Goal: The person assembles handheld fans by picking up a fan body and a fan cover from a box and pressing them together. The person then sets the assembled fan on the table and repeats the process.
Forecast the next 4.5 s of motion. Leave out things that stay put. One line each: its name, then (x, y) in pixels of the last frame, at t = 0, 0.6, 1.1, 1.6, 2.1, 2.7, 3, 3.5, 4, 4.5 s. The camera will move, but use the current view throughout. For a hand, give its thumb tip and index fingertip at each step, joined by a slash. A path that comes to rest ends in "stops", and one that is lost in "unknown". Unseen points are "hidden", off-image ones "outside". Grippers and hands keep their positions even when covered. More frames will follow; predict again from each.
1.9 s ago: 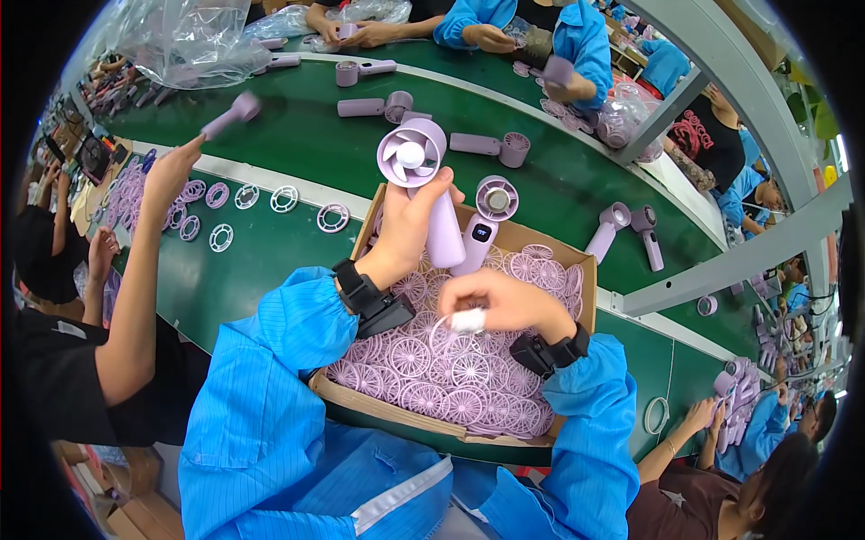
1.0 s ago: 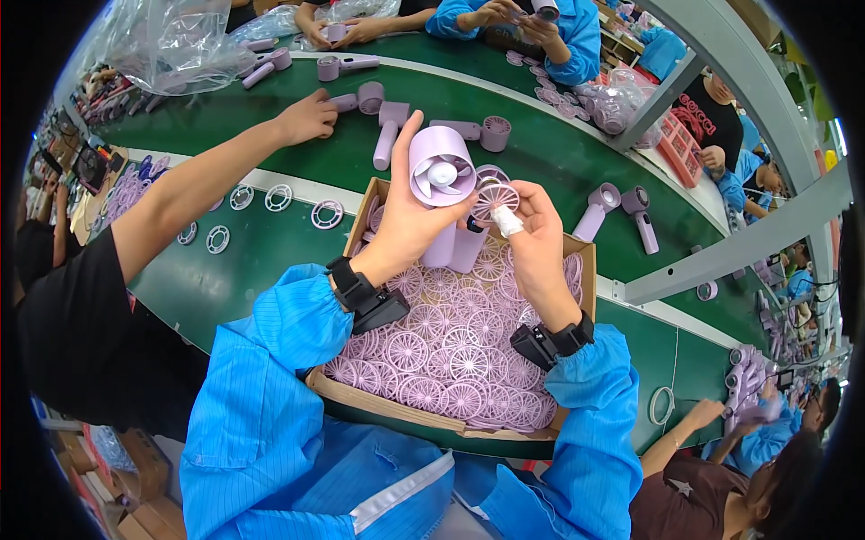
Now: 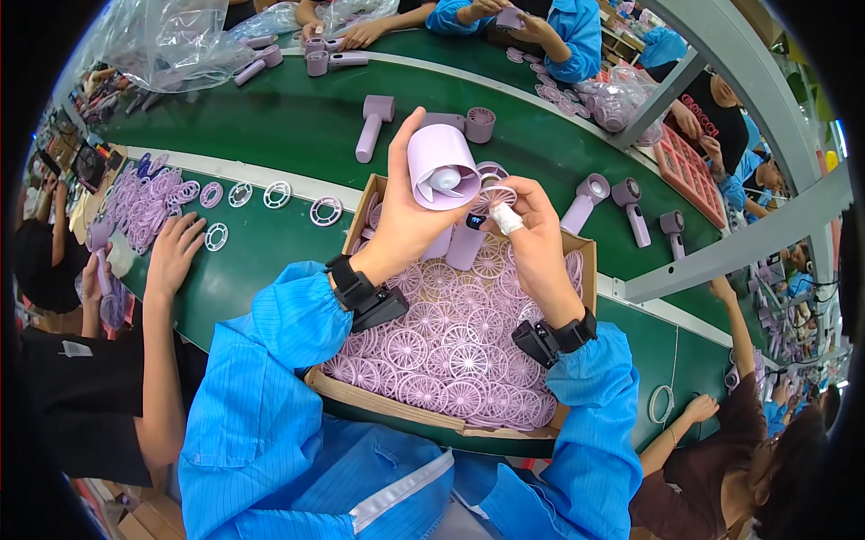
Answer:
lilac handheld fan body: (442, 182) (447, 184) (446, 182) (447, 180) (451, 186) (444, 180) (443, 179) (460, 198) (464, 199) (471, 202)
round lilac spoked fan cover: (496, 204) (501, 202) (502, 200) (504, 191) (508, 196) (503, 206) (503, 206) (484, 189) stops
left hand: (470, 198)/(417, 112) (476, 208)/(424, 116) (480, 204)/(425, 116) (482, 206)/(429, 123) (482, 209)/(434, 115) (479, 201)/(425, 112) (478, 202)/(424, 113) (477, 210)/(449, 143) (472, 215)/(453, 144) (485, 221)/(462, 149)
right hand: (494, 204)/(495, 186) (503, 207)/(504, 187) (507, 206)/(507, 188) (502, 207)/(504, 185) (504, 204)/(507, 189) (533, 211)/(485, 185) (536, 213)/(485, 191) (478, 220)/(486, 182) stops

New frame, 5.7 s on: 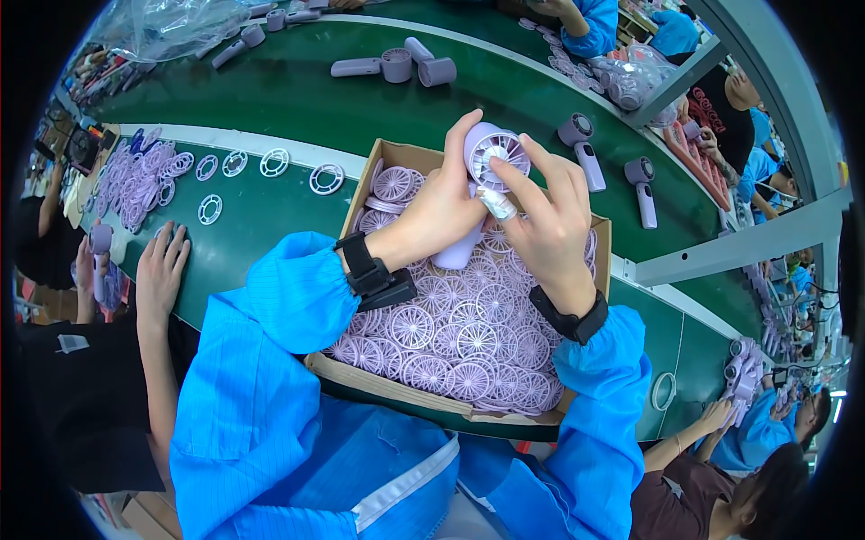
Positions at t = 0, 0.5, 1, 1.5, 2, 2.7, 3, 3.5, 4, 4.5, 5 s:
lilac handheld fan body: (481, 173) (482, 184) (498, 180) (504, 183) (502, 189) (440, 153) (417, 122) (361, 123) stops
lilac handheld fan body: (581, 143) (581, 143) (581, 143) (581, 143) (581, 143) (581, 143) (537, 118) (547, 120) (626, 80) (433, 100) (443, 126)
round lilac spoked fan cover: (499, 161) (500, 157) (511, 159) (517, 172) (509, 174) (441, 105) (380, 111) hidden hidden hidden hidden
left hand: (492, 194)/(477, 117) (501, 202)/(488, 123) (501, 172)/(502, 124) (517, 201)/(512, 130) (513, 209)/(509, 132) (459, 122)/(428, 91) (422, 117)/(394, 93) (434, 121)/(442, 102) (457, 132)/(477, 130) (441, 120)/(439, 107) (400, 97)/(461, 106)
right hand: (498, 195)/(499, 164) (504, 183)/(502, 154) (515, 170)/(519, 123) (534, 162)/(525, 134) (532, 163)/(517, 138) (562, 144)/(555, 129) (533, 163)/(526, 151) (551, 142)/(554, 125) (592, 138)/(609, 128) (443, 260)/(424, 241) (436, 295)/(406, 275)

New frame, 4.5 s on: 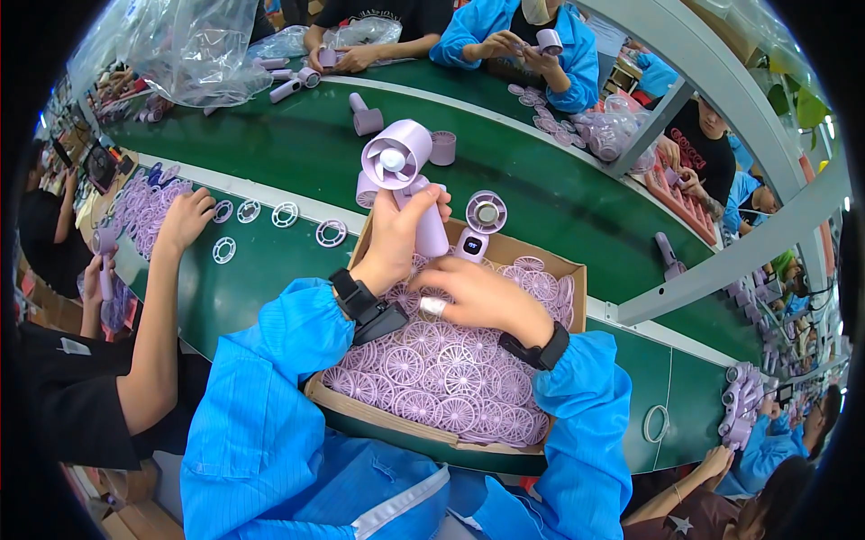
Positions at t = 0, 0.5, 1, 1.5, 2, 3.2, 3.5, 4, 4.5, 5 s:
lilac handheld fan body: (408, 173) (417, 189) (409, 187) (423, 192) (423, 196) (457, 214) (457, 214) (465, 217) (467, 227) (412, 181)
round lilac spoked fan cover: hidden hidden (440, 296) (478, 217) (487, 202) (473, 205) (476, 205) (485, 198) (487, 221) (405, 146)
left hand: (428, 182)/(429, 170) (395, 162)/(448, 169) (425, 170)/(422, 162) (463, 210)/(419, 137) (467, 215)/(416, 135) (468, 234)/(461, 165) (467, 238)/(459, 166) (473, 223)/(471, 170) (489, 242)/(484, 173) (423, 172)/(401, 149)
right hand: (432, 306)/(415, 288) (427, 338)/(400, 320) (437, 316)/(429, 300) (480, 216)/(484, 196) (482, 218)/(497, 193) (473, 234)/(474, 201) (476, 235)/(473, 203) (488, 210)/(492, 169) (507, 210)/(494, 184) (539, 194)/(518, 186)

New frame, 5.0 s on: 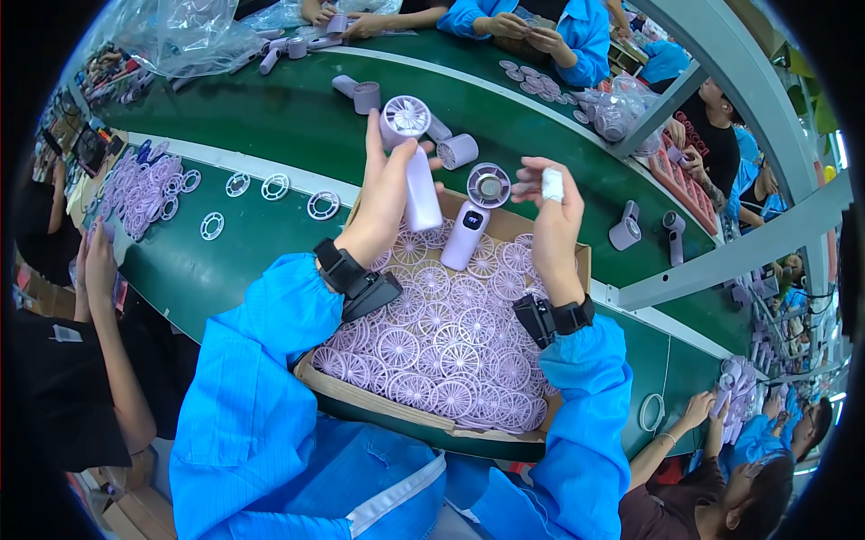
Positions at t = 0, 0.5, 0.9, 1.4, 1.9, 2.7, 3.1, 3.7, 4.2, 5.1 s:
lilac handheld fan body: (412, 151) (367, 117) stops
lilac handheld fan body: (626, 229) (626, 229) (616, 229) (532, 108) (383, 141) (420, 160) (410, 162) (406, 172) (397, 170) (428, 195)
left hand: (424, 142)/(401, 118) (443, 161)/(458, 138) (460, 173)/(472, 176) (463, 164)/(458, 140) (460, 171)/(450, 150) (465, 183)/(463, 175) (468, 187)/(462, 168) (472, 195)/(466, 174) (464, 185)/(463, 173) (486, 213)/(496, 204)
right hand: (547, 172)/(525, 162) (599, 170)/(580, 163) (616, 224)/(619, 210) (631, 124)/(599, 113) (422, 331)/(385, 310) (501, 185)/(503, 167) (492, 189)/(490, 164) (491, 191)/(482, 170) (514, 201)/(473, 179) (482, 202)/(511, 166)

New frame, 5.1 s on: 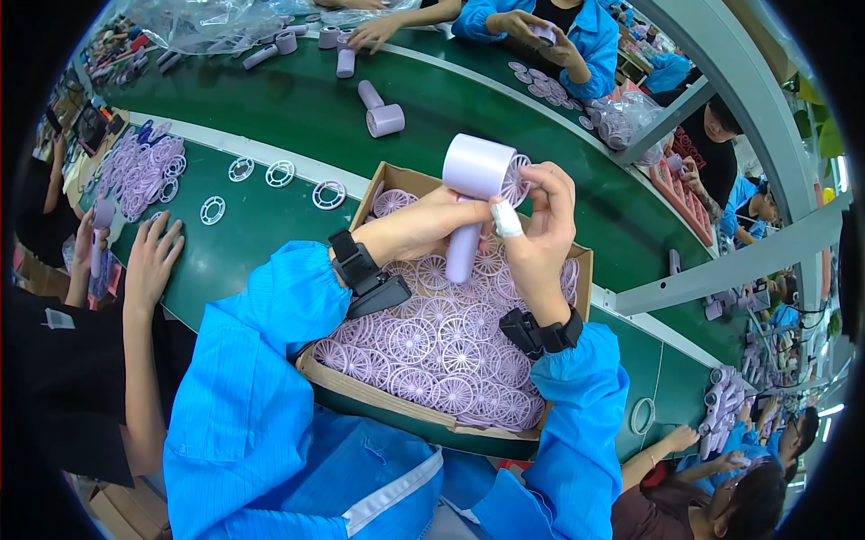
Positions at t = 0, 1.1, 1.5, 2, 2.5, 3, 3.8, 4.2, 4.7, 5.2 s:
lilac handheld fan body: (474, 186) (444, 162) (496, 175) (497, 180) (494, 179) (491, 190) (492, 202) (490, 202) (462, 174) (436, 156)
round lilac spoked fan cover: (516, 180) (497, 182) (514, 177) (516, 179) (512, 177) (505, 171) (503, 201) (500, 200) (469, 145) hidden
left hand: (498, 212)/(506, 204) (469, 165)/(428, 126) (494, 209)/(491, 133) (499, 221)/(495, 144) (498, 221)/(492, 144) (491, 196)/(488, 141) (507, 238)/(505, 154) (507, 234)/(502, 156) (478, 172)/(452, 131) (442, 162)/(401, 114)
right hand: (495, 200)/(526, 167) (486, 201)/(500, 173) (490, 201)/(513, 165) (490, 201)/(516, 170) (490, 203)/(510, 171) (501, 189)/(537, 137) (513, 190)/(511, 159) (508, 189)/(504, 161) (480, 201)/(477, 187) (477, 214)/(475, 210)

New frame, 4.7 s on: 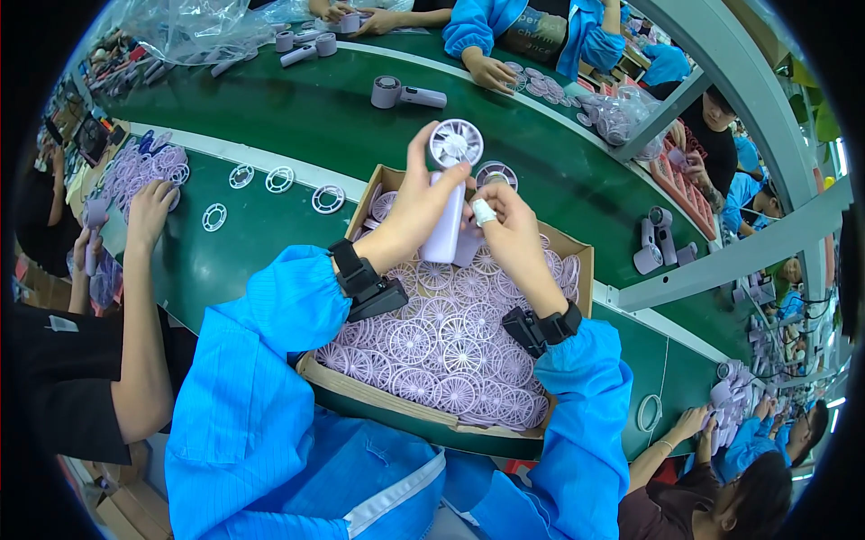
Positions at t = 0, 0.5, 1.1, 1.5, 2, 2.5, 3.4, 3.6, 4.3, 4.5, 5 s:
lilac handheld fan body: (450, 173) (424, 156) (478, 156) stops
round lilac spoked fan cover: (456, 143) hidden hidden hidden hidden (469, 170) stops
left hand: (468, 171)/(442, 131) (433, 162)/(392, 116) (458, 184)/(474, 177) (458, 186)/(477, 185) (457, 184)/(475, 184) (515, 324)/(522, 323) (523, 395)/(536, 393) (520, 396)/(532, 394) (515, 397)/(530, 391) stops
right hand: (473, 200)/(470, 186) (472, 212)/(469, 208) (512, 188)/(510, 169) (504, 191)/(509, 161) (502, 188)/(501, 163) (524, 176)/(509, 162) (523, 173)/(510, 161) (512, 175)/(500, 162) (510, 174)/(497, 162) (512, 174)/(507, 156) (511, 176)/(503, 157)

